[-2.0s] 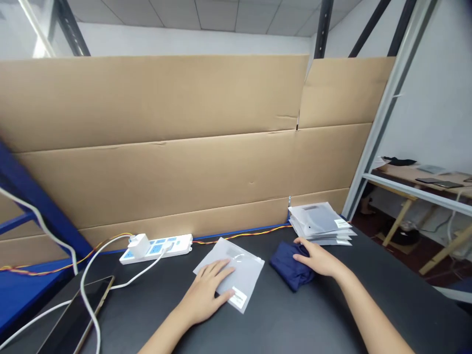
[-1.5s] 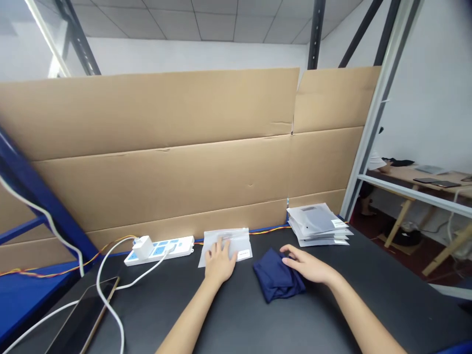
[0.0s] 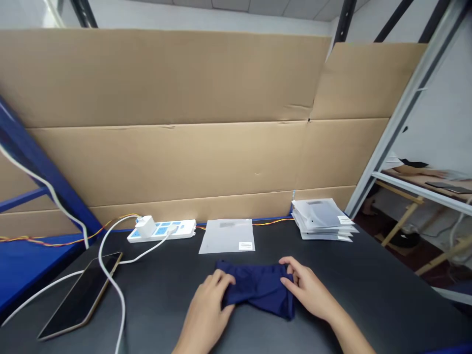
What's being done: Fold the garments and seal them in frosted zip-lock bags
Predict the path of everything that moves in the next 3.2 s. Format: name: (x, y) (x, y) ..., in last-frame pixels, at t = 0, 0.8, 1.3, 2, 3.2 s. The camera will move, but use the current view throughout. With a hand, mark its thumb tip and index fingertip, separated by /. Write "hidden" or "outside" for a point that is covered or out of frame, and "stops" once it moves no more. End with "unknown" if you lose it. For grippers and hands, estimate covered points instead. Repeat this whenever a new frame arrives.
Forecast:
navy blue garment: (257, 287) (242, 292) (245, 316) (238, 302) (237, 307)
left hand: (231, 297)/(235, 285) (187, 300)/(191, 297) (200, 330)/(206, 297) (213, 259)/(216, 257) (207, 253)/(210, 259)
right hand: (285, 278)/(280, 267) (291, 285)/(291, 289) (300, 319)/(290, 304) (277, 250)/(282, 256) (279, 250)/(280, 254)

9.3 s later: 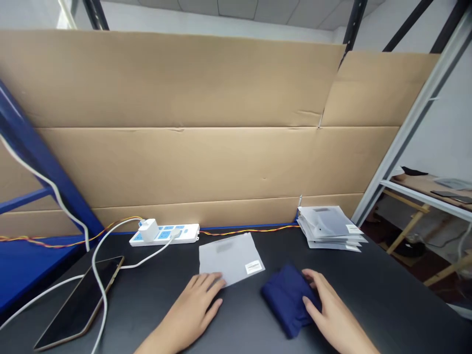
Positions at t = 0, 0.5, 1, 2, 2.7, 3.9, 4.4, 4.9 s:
navy blue garment: (290, 299) (286, 301) (281, 258) (259, 277) (257, 306) (252, 316) (248, 299) (246, 305)
frosted zip-lock bag: (231, 260) (227, 281) (230, 325) (235, 325) (226, 335) (218, 326) (236, 318) (234, 314)
left hand: (217, 297)/(227, 285) (218, 263)/(220, 256) (236, 294)/(241, 292) (247, 293)/(237, 288) (247, 288)/(238, 289) (235, 285)/(230, 288) (229, 273)/(225, 277) (226, 266)/(222, 271)
right hand: (306, 295)/(301, 276) (294, 292)/(292, 284) (285, 255)/(285, 249) (260, 281)/(254, 260) (255, 323)/(241, 295) (249, 332)/(234, 303) (253, 281)/(255, 278) (258, 270)/(254, 277)

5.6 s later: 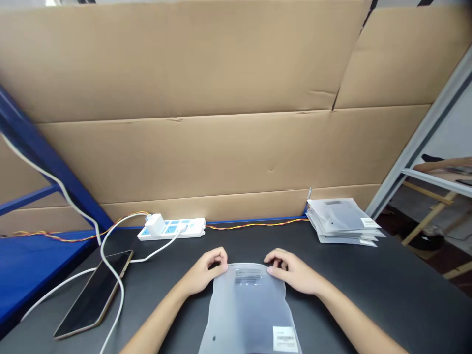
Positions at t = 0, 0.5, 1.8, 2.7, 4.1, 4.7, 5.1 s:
navy blue garment: (254, 313) (249, 333) (259, 298) hidden hidden hidden hidden
frosted zip-lock bag: (250, 311) (241, 329) (256, 295) (339, 209) (345, 211) stops
left hand: (231, 265)/(225, 271) (248, 284)/(253, 284) (245, 269)/(235, 278) (251, 290)/(250, 301) (242, 279)/(252, 261) (240, 280)/(251, 265) unknown
right hand: (269, 270)/(266, 269) (258, 288)/(257, 288) (279, 311)/(261, 286) (338, 202)/(332, 199) (262, 262)/(255, 246) (266, 262)/(257, 247) unknown

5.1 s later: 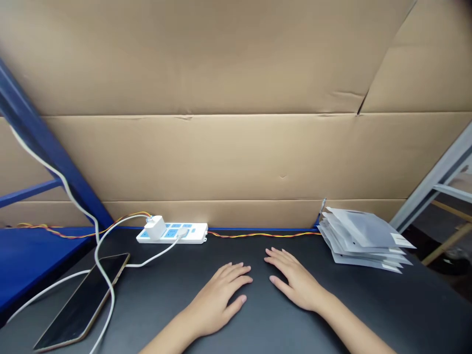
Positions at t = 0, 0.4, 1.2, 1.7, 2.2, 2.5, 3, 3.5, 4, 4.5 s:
frosted zip-lock bag: (368, 229) (368, 229) (368, 229) (368, 229) (368, 229) (368, 229) (368, 229) (368, 229) (366, 229) (333, 270)

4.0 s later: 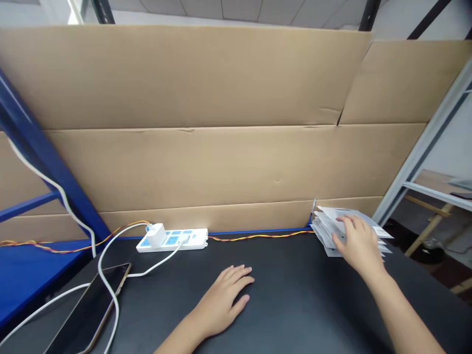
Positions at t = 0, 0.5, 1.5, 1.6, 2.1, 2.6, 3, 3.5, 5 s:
navy blue garment: hidden hidden (273, 333) (270, 334) (251, 322) (250, 323) (251, 328) (253, 331) (295, 275)
frosted zip-lock bag: (353, 223) (326, 259) (271, 327) (269, 326) (245, 311) (250, 316) (251, 320) (250, 322) (229, 305)
left hand: (246, 297)/(257, 282) (252, 287)/(260, 279) (262, 296)/(251, 322) (262, 295)/(249, 318) (228, 261)/(229, 279) (231, 265)/(231, 283) (232, 268)/(231, 287) (234, 269)/(232, 289) (219, 327)/(232, 272)
right hand: (334, 232)/(335, 222) (299, 263)/(294, 271) (267, 297)/(270, 305) (265, 295)/(267, 303) (266, 287)/(274, 300) (270, 287)/(261, 289) (269, 297)/(260, 290) (269, 293)/(259, 297) (300, 268)/(298, 264)

